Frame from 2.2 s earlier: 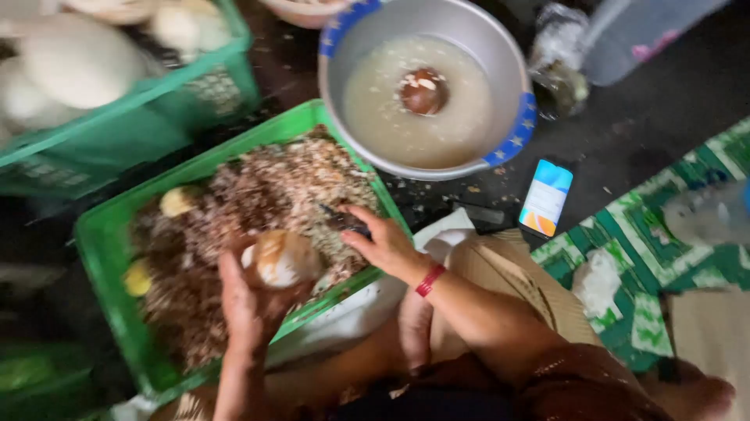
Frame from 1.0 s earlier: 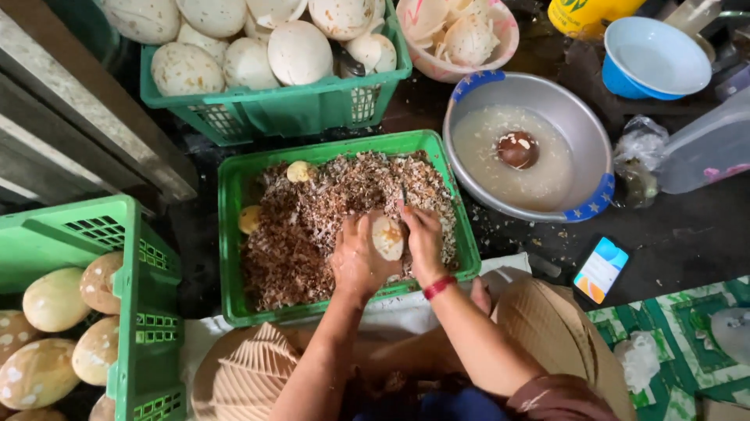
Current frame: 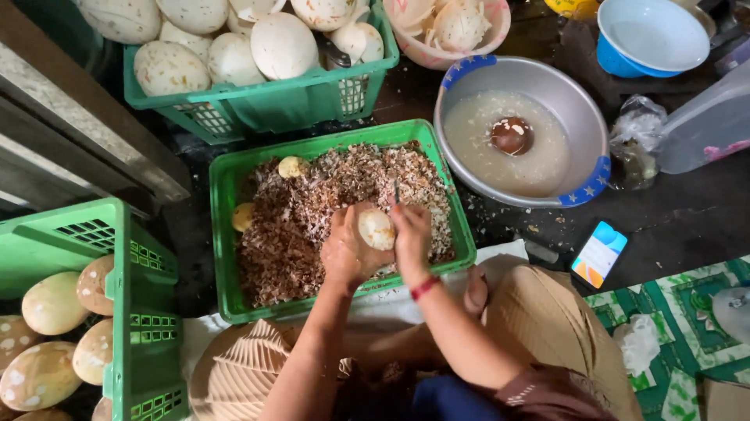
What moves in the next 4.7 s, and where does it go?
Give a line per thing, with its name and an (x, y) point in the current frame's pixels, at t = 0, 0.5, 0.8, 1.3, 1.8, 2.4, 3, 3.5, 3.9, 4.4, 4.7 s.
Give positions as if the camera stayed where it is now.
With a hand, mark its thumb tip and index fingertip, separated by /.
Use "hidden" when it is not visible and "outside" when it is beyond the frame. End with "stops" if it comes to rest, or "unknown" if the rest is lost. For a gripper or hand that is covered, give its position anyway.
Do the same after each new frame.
black-handled peeler: (396, 201) (371, 218) (363, 214) (392, 195) (394, 201) (400, 200) (392, 211) (381, 207) (406, 204) (368, 210) (370, 197)
left hand: (382, 251)/(365, 205) (374, 250)/(357, 208) (377, 241)/(358, 206) (394, 258)/(360, 205) (400, 259)/(370, 206) (396, 266)/(378, 205) (392, 249)/(377, 204) (392, 253)/(372, 207) (412, 256)/(360, 207) (393, 246)/(375, 211) (397, 258)/(377, 207)
right hand: (386, 214)/(385, 216) (369, 229)/(374, 218) (368, 226)/(373, 223) (390, 195)/(386, 195) (389, 200)/(387, 199) (396, 188)/(393, 192) (386, 215)/(386, 224) (380, 215)/(387, 207) (403, 200)/(393, 194) (374, 219)/(376, 221) (379, 210)/(381, 213)

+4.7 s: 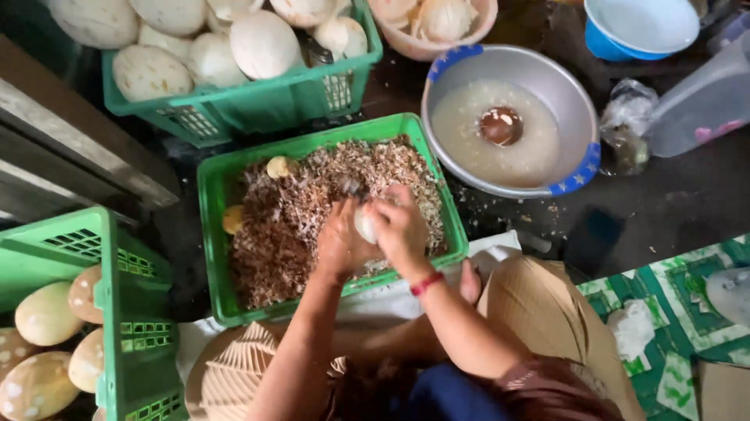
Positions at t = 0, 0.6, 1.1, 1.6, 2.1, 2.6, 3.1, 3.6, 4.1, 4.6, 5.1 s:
black-handled peeler: (357, 194) (384, 193) (335, 224) (366, 196) (371, 185) (382, 193) (362, 190) (337, 205) (368, 185) (387, 195) (343, 221)
left hand: (387, 254)/(365, 203) (387, 252)/(341, 188) (381, 244)/(362, 202) (387, 254)/(359, 207) (387, 260)/(363, 211) (396, 261)/(364, 198) (382, 248)/(357, 203) (364, 242)/(356, 208) (387, 251)/(359, 203) (389, 253)/(353, 202) (382, 242)/(359, 217)
right hand: (367, 206)/(369, 210) (380, 206)/(376, 201) (346, 234)/(341, 217) (370, 212)/(369, 211) (369, 193)/(365, 196) (380, 204)/(373, 204) (359, 199)/(365, 208) (348, 214)/(347, 214) (370, 191)/(372, 191) (386, 200)/(380, 197) (353, 231)/(352, 216)

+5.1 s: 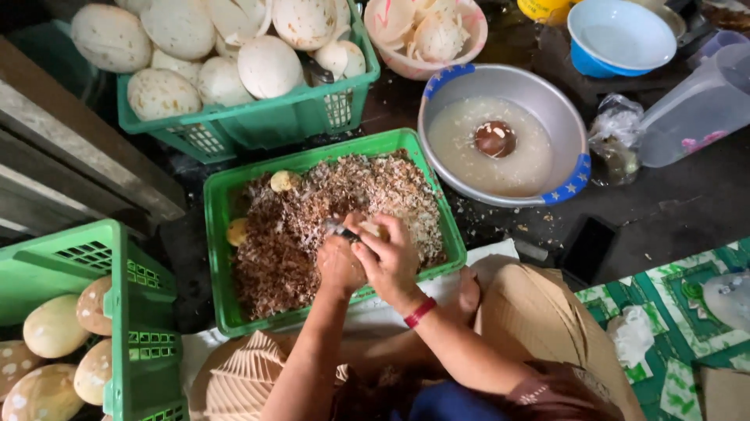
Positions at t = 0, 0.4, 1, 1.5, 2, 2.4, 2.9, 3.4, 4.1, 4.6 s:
black-handled peeler: (346, 233) (377, 207) (366, 206) (381, 202) (358, 207) (350, 201) (356, 231) (353, 216) (392, 218) (392, 216)
left hand: (383, 253)/(361, 230) (392, 263)/(369, 227) (396, 264)/(366, 223) (390, 271)/(366, 229) (382, 257)/(370, 222) (386, 259)/(366, 219) (387, 259)/(372, 229) (386, 259)/(358, 215) (383, 270)/(369, 228) (394, 271)/(355, 209)
right hand: (355, 242)/(354, 227) (373, 209)/(375, 215) (359, 203)/(381, 199) (377, 209)/(375, 209) (369, 223)/(371, 224) (361, 215)/(363, 218) (369, 241)/(367, 244) (366, 233)/(362, 235) (385, 222)/(382, 223) (389, 223)/(388, 217)

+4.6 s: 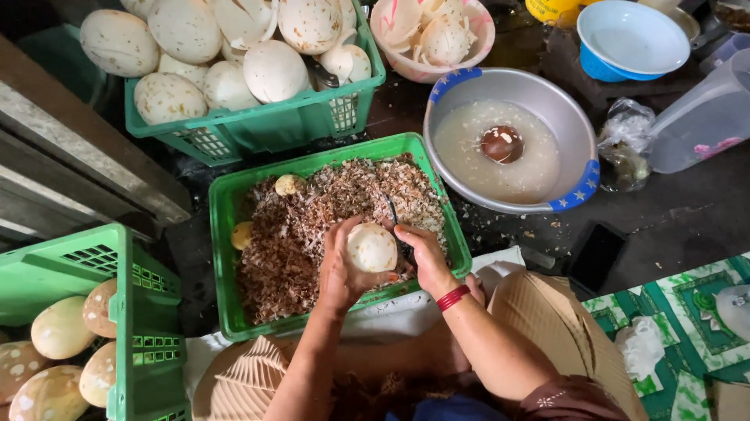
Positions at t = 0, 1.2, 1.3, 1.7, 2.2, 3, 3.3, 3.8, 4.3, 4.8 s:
black-handled peeler: (395, 221) (376, 214) (385, 207) (359, 223) (388, 214) (378, 214) (380, 211) (393, 230) (396, 229) (401, 227)
left hand: (396, 278)/(358, 215) (388, 272)/(368, 213) (386, 276)/(371, 221) (385, 251)/(355, 222) (396, 277)/(365, 227) (392, 272)/(363, 220) (386, 279)/(367, 223) (395, 268)/(343, 214) (388, 274)/(377, 231) (383, 278)/(348, 232)
right hand: (392, 228)/(390, 223) (379, 226)/(381, 223) (384, 216)/(384, 217) (376, 240)/(374, 247) (384, 217)/(385, 224) (376, 219)/(378, 228) (379, 217)/(377, 223) (393, 234)/(392, 232) (402, 235)/(400, 237) (407, 238)/(403, 243)

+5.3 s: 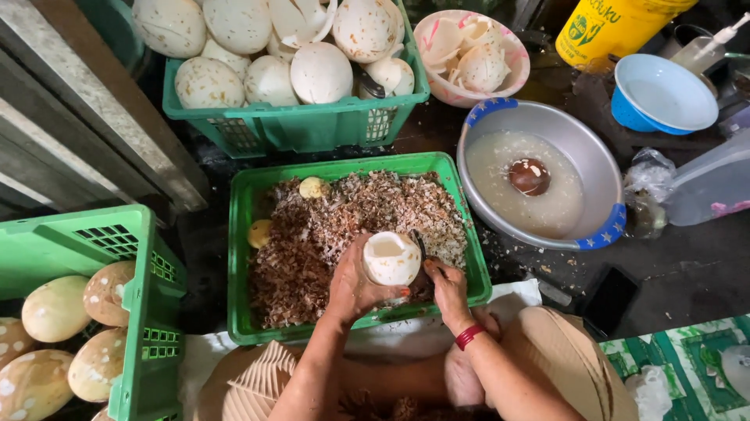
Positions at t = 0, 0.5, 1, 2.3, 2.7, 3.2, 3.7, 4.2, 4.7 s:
black-handled peeler: (421, 250) (420, 248) (419, 249) (420, 248) (419, 249) (429, 245) (413, 233) (410, 223) (421, 220)
left hand: (406, 298)/(372, 236) (403, 306)/(377, 240) (393, 302)/(370, 226) (414, 287)/(377, 234) (420, 290)/(406, 234) (421, 293)/(391, 230) (420, 291)/(395, 253) (415, 291)/(397, 250) (422, 293)/(390, 248)
right hand: (425, 258)/(419, 266) (426, 259)/(422, 266) (423, 258)/(420, 265) (423, 256)/(418, 265) (422, 258)/(417, 270) (432, 253)/(426, 256) (410, 240)/(409, 248) (407, 223)/(404, 227) (416, 231)/(412, 228)

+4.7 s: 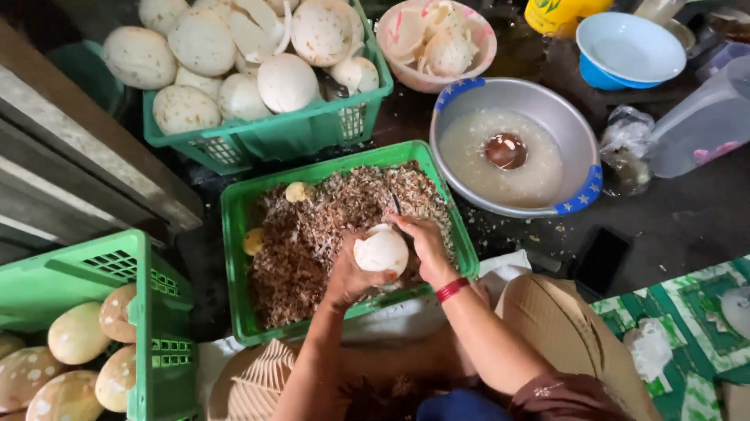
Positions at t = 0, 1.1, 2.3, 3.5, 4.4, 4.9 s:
black-handled peeler: (396, 206) (358, 228) (372, 229) (400, 217) (369, 229) (407, 206)
left hand: (402, 274)/(370, 236) (389, 259)/(372, 232) (392, 276)/(376, 237) (409, 278)/(378, 230) (387, 264)/(372, 230) (405, 277)/(373, 232)
right hand: (393, 216)/(390, 215) (371, 239)/(376, 242) (379, 242)/(384, 234) (396, 223)/(396, 230) (384, 241)/(383, 245) (406, 217)/(407, 220)

